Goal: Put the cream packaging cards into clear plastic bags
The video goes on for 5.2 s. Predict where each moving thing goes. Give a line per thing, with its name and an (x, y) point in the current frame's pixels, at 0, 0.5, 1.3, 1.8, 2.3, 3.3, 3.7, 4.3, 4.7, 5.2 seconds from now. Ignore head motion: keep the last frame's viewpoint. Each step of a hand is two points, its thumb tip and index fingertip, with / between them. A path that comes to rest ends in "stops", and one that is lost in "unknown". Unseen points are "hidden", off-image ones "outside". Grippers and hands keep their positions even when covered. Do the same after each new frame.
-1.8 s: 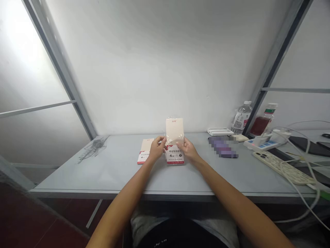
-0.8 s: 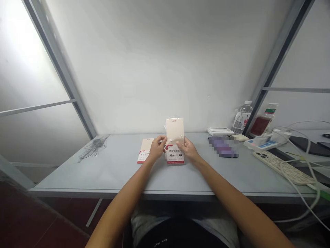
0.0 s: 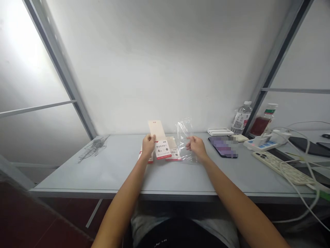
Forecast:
cream packaging card with red and white label: (159, 140) (148, 150) (145, 150) stops
clear plastic bag: (186, 142) (196, 150) (196, 149) (196, 149) (196, 149) (196, 149) (196, 149) hidden hidden hidden
cream packaging card with red and white label: (173, 149) (173, 149) (171, 141) (176, 143) (175, 145) (173, 146) (173, 143) (175, 142) stops
clear plastic bag: (173, 149) (173, 149) (171, 141) (176, 143) (175, 145) (173, 146) (173, 142) (175, 141) stops
left hand: (155, 135)/(155, 140) (148, 144)/(144, 141) (162, 144)/(163, 144) (171, 146)/(171, 143) (168, 147)/(170, 147) (169, 146)/(170, 145) (165, 141)/(164, 136) (167, 139)/(168, 140) stops
right hand: (190, 137)/(186, 139) (198, 143)/(201, 143) (179, 142)/(179, 145) (174, 148)/(174, 152) (175, 151)/(176, 154) (175, 153)/(175, 156) (173, 146)/(171, 149) (177, 142)/(178, 137) stops

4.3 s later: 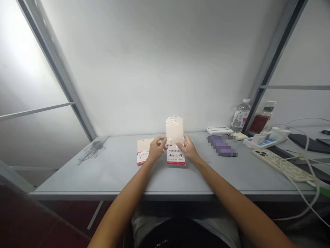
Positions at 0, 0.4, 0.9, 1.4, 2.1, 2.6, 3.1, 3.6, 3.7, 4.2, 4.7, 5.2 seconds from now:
cream packaging card with red and white label: (175, 142) (176, 142) (176, 142) (176, 142) (176, 142) (174, 144) (147, 150) stops
clear plastic bag: (175, 141) (176, 142) (176, 142) (176, 142) (176, 142) (175, 143) (195, 148) stops
left hand: (167, 139)/(168, 140) (168, 141)/(169, 140) (168, 141)/(170, 140) (167, 140)/(170, 140) (169, 141)/(171, 140) (169, 142)/(167, 147) (143, 149)/(141, 148) (144, 148)/(136, 146) (146, 149)/(136, 146) (146, 150)/(138, 148) (146, 153)/(139, 151) (149, 151)/(139, 148)
right hand: (177, 142)/(178, 137) (178, 142)/(179, 137) (178, 141)/(179, 137) (178, 142)/(179, 137) (178, 142)/(179, 137) (179, 139)/(177, 144) (200, 141)/(199, 143) (198, 141)/(203, 140) (198, 143)/(204, 142) (195, 143)/(204, 142) (192, 147)/(204, 146) (195, 146)/(206, 142)

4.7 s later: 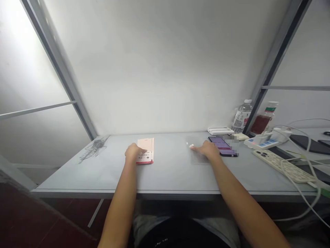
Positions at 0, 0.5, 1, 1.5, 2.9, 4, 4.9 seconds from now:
cream packaging card with red and white label: (145, 151) (145, 150) (145, 150) (146, 148) (166, 146) stops
clear plastic bag: (196, 150) (197, 149) (197, 149) (196, 146) (183, 149) (179, 152) (178, 153)
left hand: (146, 152)/(139, 150) (149, 151)/(139, 147) (149, 154)/(140, 150) (146, 146)/(142, 146) (163, 140)/(164, 138) (161, 138)/(162, 135) (161, 138)/(162, 134)
right hand: (191, 147)/(204, 146) (195, 146)/(206, 142) (194, 148)/(203, 147) (198, 137)/(200, 141) (184, 141)/(176, 139) (179, 141)/(173, 148) (176, 144)/(172, 152)

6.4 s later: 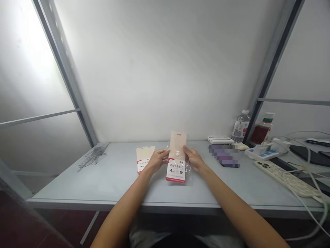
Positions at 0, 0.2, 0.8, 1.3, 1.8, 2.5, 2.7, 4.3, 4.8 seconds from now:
cream packaging card with red and white label: (177, 157) (179, 158) (177, 163) (181, 165) (178, 153) (175, 156) (174, 157) (171, 160) (171, 160)
clear plastic bag: (179, 158) (180, 159) (177, 163) (178, 165) (177, 153) (175, 156) (174, 157) (171, 160) (171, 160)
left hand: (170, 151)/(172, 154) (171, 153)/(170, 157) (172, 153)/(165, 158) (174, 156)/(164, 159) (165, 146)/(165, 153) (172, 153)/(170, 159) (171, 153)/(170, 158) (150, 161)/(138, 155) (144, 156)/(139, 154)
right hand: (183, 146)/(178, 151) (182, 146)/(178, 152) (182, 147)/(174, 152) (183, 146)/(175, 153) (176, 155)/(175, 155) (175, 158)/(172, 157) (174, 159)/(172, 158) (191, 159)/(203, 156) (191, 160)/(202, 156)

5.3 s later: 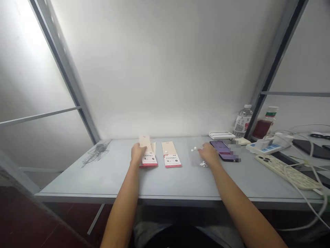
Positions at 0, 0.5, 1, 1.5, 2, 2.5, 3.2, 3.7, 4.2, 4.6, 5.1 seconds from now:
cream packaging card with red and white label: (147, 150) (161, 154) (166, 158) (170, 166) (170, 163) (168, 157) (169, 158) (169, 156) (168, 153) stops
clear plastic bag: (199, 154) (191, 152) (186, 153) (188, 147) (188, 145) (189, 144) (190, 143) (188, 147) (185, 151) (182, 151) (181, 153)
left hand: (145, 147)/(143, 146) (162, 146)/(163, 145) (166, 150)/(168, 147) (172, 156)/(176, 154) (170, 154)/(173, 148) (166, 148)/(167, 145) (169, 149)/(170, 145) (168, 148)/(169, 144) (166, 145)/(165, 140) stops
right hand: (198, 149)/(203, 147) (191, 143)/(189, 140) (186, 145)/(184, 140) (191, 142)/(190, 135) (192, 140)/(190, 134) (195, 137)/(192, 140) (196, 140)/(201, 145) (194, 139)/(195, 144) (186, 141)/(180, 143) (184, 143)/(179, 146) (184, 143)/(180, 147)

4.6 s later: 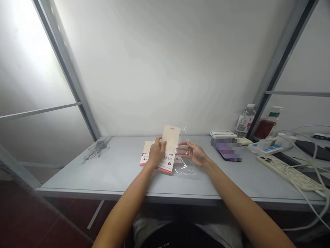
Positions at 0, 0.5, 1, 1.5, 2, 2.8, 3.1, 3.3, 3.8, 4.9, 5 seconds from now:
cream packaging card with red and white label: (168, 149) (168, 149) (167, 147) (165, 147) (168, 148) (178, 146) (179, 150) (180, 152) (182, 157) (181, 153) (180, 152)
clear plastic bag: (185, 149) (184, 151) (181, 149) (180, 149) (176, 149) (180, 146) (179, 149) (180, 150) (181, 155) (181, 153) (180, 152)
left hand: (165, 142)/(165, 139) (165, 142)/(165, 138) (163, 139)/(163, 140) (160, 139)/(160, 142) (163, 140)/(163, 142) (170, 144)/(173, 147) (173, 147)/(167, 151) (174, 149)/(167, 152) (179, 157)/(170, 156) (177, 149)/(177, 154) (177, 149)/(176, 154)
right hand: (186, 141)/(180, 145) (186, 141)/(181, 145) (180, 146)/(175, 150) (177, 148)/(173, 153) (174, 151)/(172, 157) (181, 145)/(176, 149) (179, 149)/(175, 152) (179, 150)/(174, 150) (180, 146)/(176, 148) (178, 148)/(176, 151) (178, 148)/(176, 151)

